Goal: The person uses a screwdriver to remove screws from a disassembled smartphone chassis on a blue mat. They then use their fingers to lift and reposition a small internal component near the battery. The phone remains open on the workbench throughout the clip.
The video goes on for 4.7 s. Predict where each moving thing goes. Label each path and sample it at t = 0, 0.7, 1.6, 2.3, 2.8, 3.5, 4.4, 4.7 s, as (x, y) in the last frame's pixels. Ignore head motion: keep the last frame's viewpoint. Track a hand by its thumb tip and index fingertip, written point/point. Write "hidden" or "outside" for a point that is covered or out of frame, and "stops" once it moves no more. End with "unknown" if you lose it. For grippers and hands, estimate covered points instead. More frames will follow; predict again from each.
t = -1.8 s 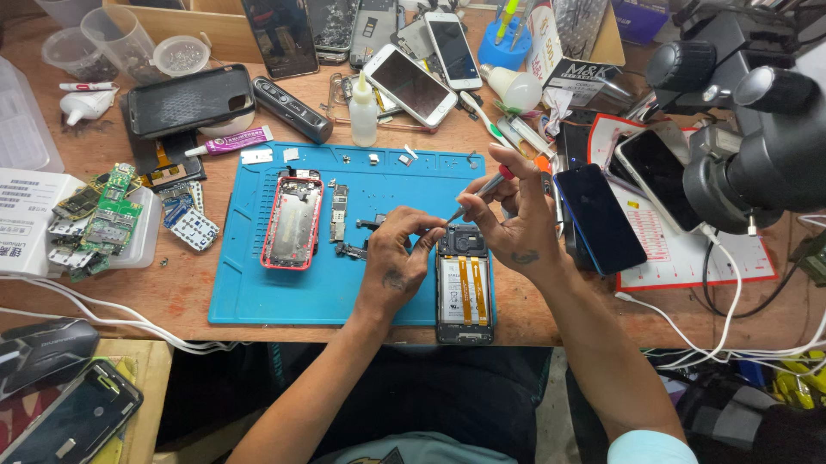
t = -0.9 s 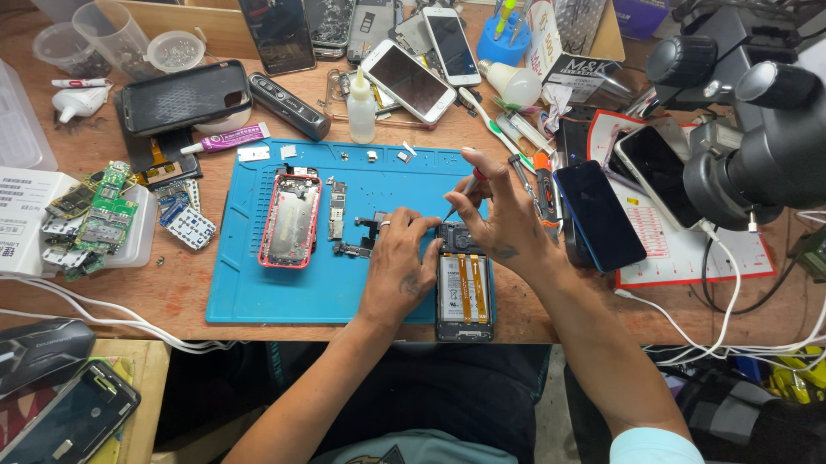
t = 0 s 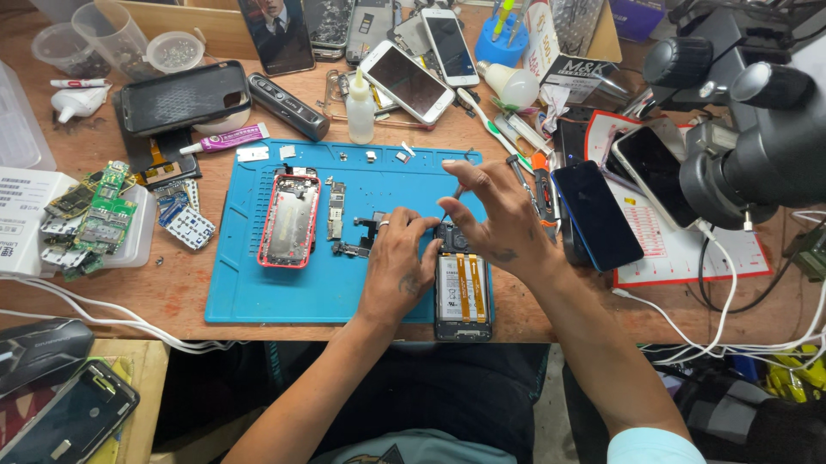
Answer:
silver precision screwdriver with red cap: (458, 195) (453, 198) (454, 200) (462, 191) (467, 149) (482, 148) (484, 148) (489, 168)
right hand: (444, 206)/(452, 167) (450, 200)/(443, 163) (447, 204)/(443, 164) (450, 209)/(461, 156) (454, 155)/(472, 124) (469, 152)/(488, 115) (473, 151)/(491, 114) (482, 168)/(504, 131)

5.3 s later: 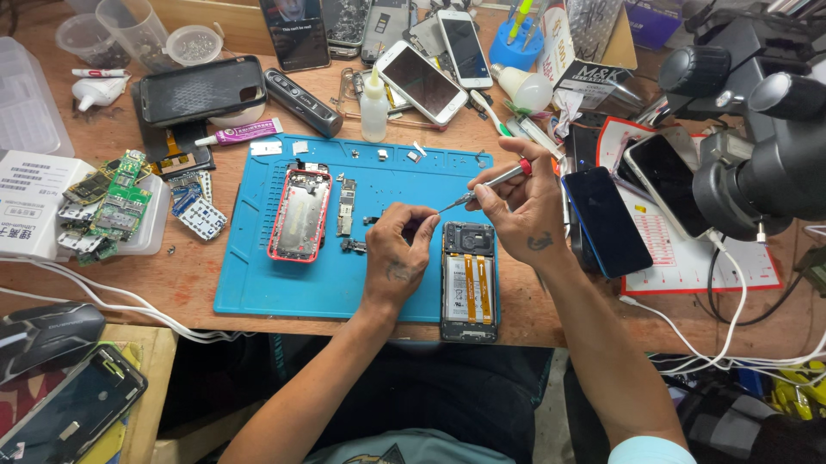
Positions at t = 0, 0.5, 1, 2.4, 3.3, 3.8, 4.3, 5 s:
silver precision screwdriver with red cap: (488, 186) (492, 184) (493, 184) (463, 197) (486, 190) (488, 192) stops
left hand: (437, 218)/(437, 217) (443, 220)/(440, 221) (432, 214)/(432, 213) (399, 211)/(404, 194) (432, 219)/(432, 218) (438, 224)/(438, 224) (443, 229)/(440, 231) (439, 236)/(452, 224)
right hand: (481, 189)/(503, 145) (485, 184)/(508, 140) (483, 184)/(508, 142) (454, 205)/(470, 161) (476, 194)/(499, 148) (477, 198)/(499, 148) (471, 206)/(496, 149) (466, 206)/(493, 151)

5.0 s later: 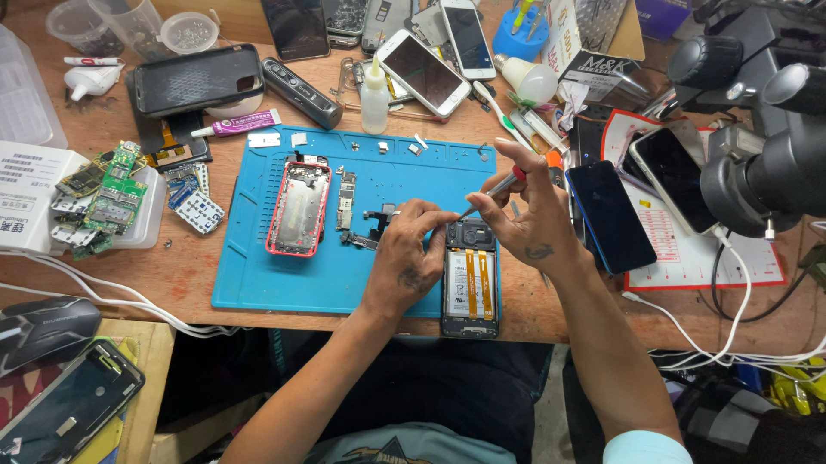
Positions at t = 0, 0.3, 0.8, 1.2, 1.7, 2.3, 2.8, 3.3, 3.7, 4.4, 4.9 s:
silver precision screwdriver with red cap: (493, 193) (494, 195) (481, 205) (473, 213) (467, 219) (470, 221) (468, 222) (474, 225) (468, 224) (483, 210) (506, 145)
left hand: (443, 232)/(456, 219) (423, 234)/(449, 211) (423, 239)/(448, 218) (424, 238)/(448, 218) (426, 237)/(448, 219) (423, 238)/(448, 220) (423, 237)/(448, 218) (425, 236)/(448, 221) (425, 239)/(451, 222) (428, 241)/(454, 218) (426, 232)/(443, 212)
right hand: (471, 202)/(500, 145) (470, 205)/(494, 150) (458, 217)/(470, 166) (449, 228)/(458, 178) (440, 242)/(448, 186) (437, 240)/(451, 197) (451, 230)/(460, 198) (442, 245)/(464, 207) (451, 239)/(470, 214) (458, 228)/(475, 182) (493, 148)/(524, 115)

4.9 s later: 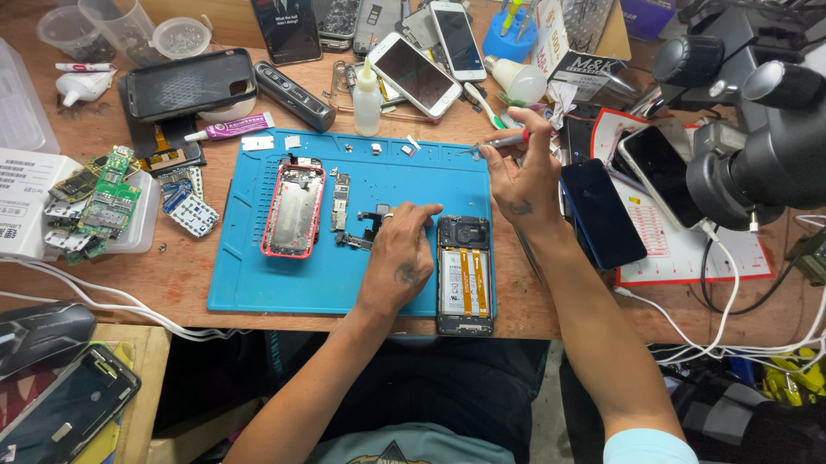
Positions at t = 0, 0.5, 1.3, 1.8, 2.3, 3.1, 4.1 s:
silver precision screwdriver with red cap: (497, 143) (482, 146) (486, 147) (488, 152) (466, 172) (465, 161) (488, 235)
right hand: (484, 146)/(514, 113) (471, 152)/(493, 115) (474, 152)/(498, 115) (479, 146)/(478, 117) (448, 170)/(447, 155) (457, 156)/(461, 155) (480, 241)/(475, 232)

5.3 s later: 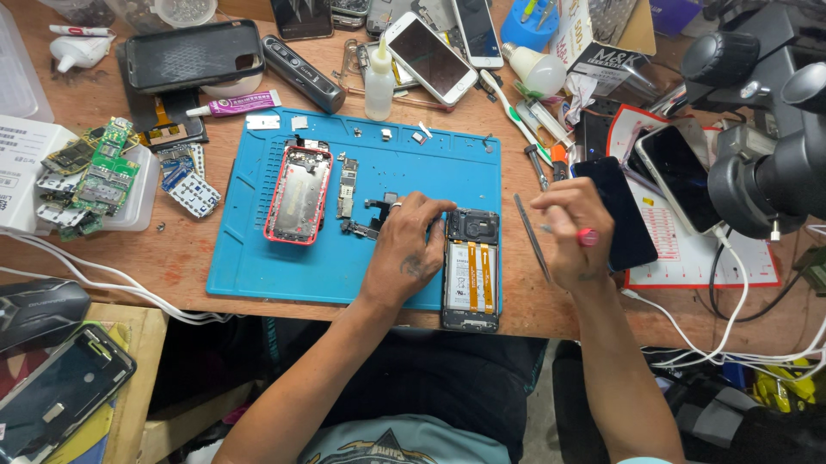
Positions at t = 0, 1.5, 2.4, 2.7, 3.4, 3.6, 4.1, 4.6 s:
silver precision screwdriver with red cap: (568, 233) (535, 225) (530, 225) (529, 226) (524, 228) (508, 233) (499, 229) (505, 226)
right hand: (557, 210)/(540, 209) (521, 224)/(559, 190) (512, 226)/(544, 189) (510, 227)/(542, 192) (504, 232)/(535, 197) (482, 248)/(510, 206) (483, 242)/(503, 203) (488, 231)/(503, 201)

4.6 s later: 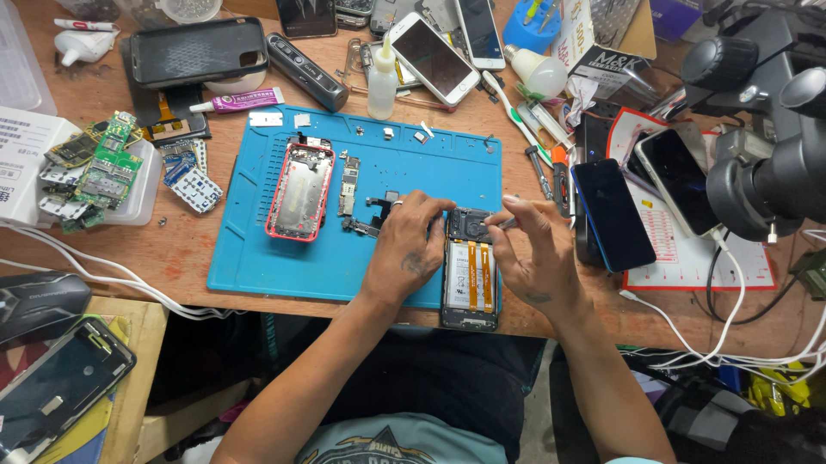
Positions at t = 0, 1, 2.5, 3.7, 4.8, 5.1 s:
silver precision screwdriver with red cap: (505, 224) (514, 216) (512, 224) (477, 146) (520, 177) (515, 227)
right hand: (488, 230)/(504, 199) (502, 227)/(523, 188) (490, 233)/(524, 185) (473, 149)/(475, 143) (502, 182)/(519, 182) (501, 231)/(507, 229)

